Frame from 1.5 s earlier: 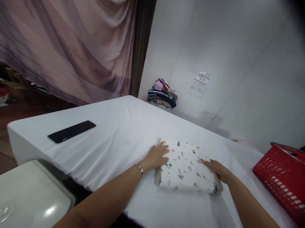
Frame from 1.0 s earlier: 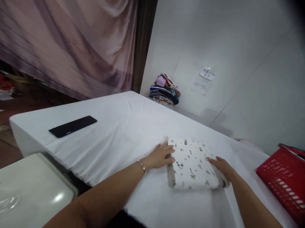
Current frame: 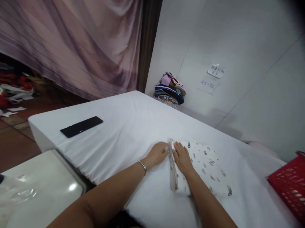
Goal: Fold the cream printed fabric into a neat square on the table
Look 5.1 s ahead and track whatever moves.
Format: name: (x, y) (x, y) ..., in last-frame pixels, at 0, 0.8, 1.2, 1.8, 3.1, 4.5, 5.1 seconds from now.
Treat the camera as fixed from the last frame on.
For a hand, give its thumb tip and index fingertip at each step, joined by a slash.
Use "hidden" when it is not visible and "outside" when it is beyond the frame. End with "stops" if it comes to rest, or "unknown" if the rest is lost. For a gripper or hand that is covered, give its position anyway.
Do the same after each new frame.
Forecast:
folded cream printed fabric: (201, 167) (201, 167) (194, 167) (193, 167) stops
left hand: (169, 152)/(171, 146) (170, 143)/(171, 143) (170, 143)/(172, 141) (169, 143)/(173, 139) (170, 141)/(173, 139) (170, 142)/(171, 143) (169, 141)/(173, 143)
right hand: (174, 151)/(173, 144) (179, 148)/(175, 144) (179, 144)/(173, 134) (178, 143)/(175, 141) stops

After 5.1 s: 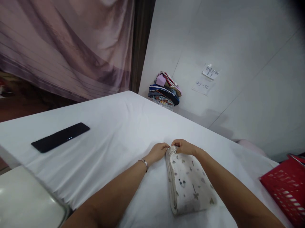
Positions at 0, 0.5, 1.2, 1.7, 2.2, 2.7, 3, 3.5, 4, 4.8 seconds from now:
folded cream printed fabric: (192, 179) (193, 180) (193, 180) (193, 179) (192, 178) (193, 182) (191, 174) (191, 174) (195, 175) (209, 137)
left hand: (167, 148)/(170, 150) (166, 149)/(169, 149) (166, 154)/(169, 154) (170, 149)/(169, 146) (174, 147)/(171, 143) (172, 146)/(168, 142) (172, 145)/(167, 141) (178, 146)/(171, 145) (188, 144)/(180, 137) (177, 132)/(189, 117)
right hand: (175, 152)/(172, 149) (176, 153)/(173, 150) (179, 156)/(173, 151) (177, 154)/(172, 150) (175, 151)/(168, 147) (176, 155)/(173, 144) (199, 185)/(198, 172) (216, 173)/(216, 168) (210, 155)/(208, 150) (237, 155)/(239, 147)

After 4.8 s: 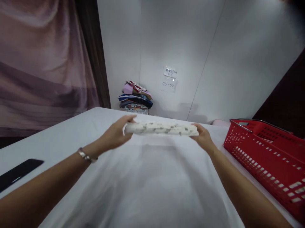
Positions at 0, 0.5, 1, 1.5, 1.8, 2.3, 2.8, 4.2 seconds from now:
folded cream printed fabric: (162, 129) (156, 160) (156, 159) (154, 162) (153, 161) (154, 164) (156, 164) (157, 164)
left hand: (131, 133)/(137, 117) (129, 183)/(137, 170) (137, 179)/(141, 173) (135, 178)/(136, 178) (134, 183)/(136, 180) (142, 184)/(141, 183) (145, 172)/(145, 162) (148, 155)/(145, 146)
right hand: (188, 135)/(189, 128) (189, 181)/(181, 172) (177, 180)/(173, 173) (179, 182)/(175, 178) (177, 185)/(173, 178) (158, 186)/(152, 181) (161, 191)/(154, 184) (165, 149)/(169, 143)

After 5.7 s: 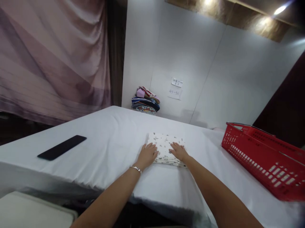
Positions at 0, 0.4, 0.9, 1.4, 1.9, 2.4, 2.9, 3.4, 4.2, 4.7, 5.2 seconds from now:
left hand: (158, 152)/(158, 151) (157, 152)/(159, 150) (158, 152)/(159, 149) (159, 159)/(161, 151) (156, 159)/(160, 151) (160, 159)/(160, 152) (164, 158)/(165, 155) (165, 156)/(165, 157) (164, 157)/(164, 159) (165, 159)/(164, 159) (166, 160)/(167, 157)

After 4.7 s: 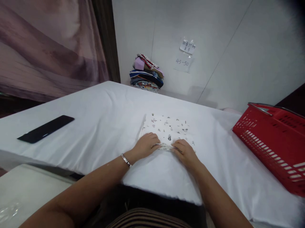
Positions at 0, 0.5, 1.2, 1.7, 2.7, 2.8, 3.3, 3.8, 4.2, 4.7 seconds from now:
left hand: (161, 146)/(160, 145) (161, 148)/(163, 144) (161, 147)/(164, 147) (161, 146)/(165, 146) (161, 147)/(164, 147) (159, 147)/(161, 147) (157, 136)/(158, 131) (155, 138)/(156, 129) (156, 134)/(156, 127) (158, 125)/(157, 119)
right hand: (173, 149)/(170, 147) (174, 148)/(170, 146) (196, 151)/(192, 148) (191, 143)/(196, 152) (177, 154)/(174, 143) (177, 155)/(174, 143) (178, 155)/(173, 146) (174, 131)/(174, 124) (175, 128)/(177, 123) (174, 126)/(176, 121)

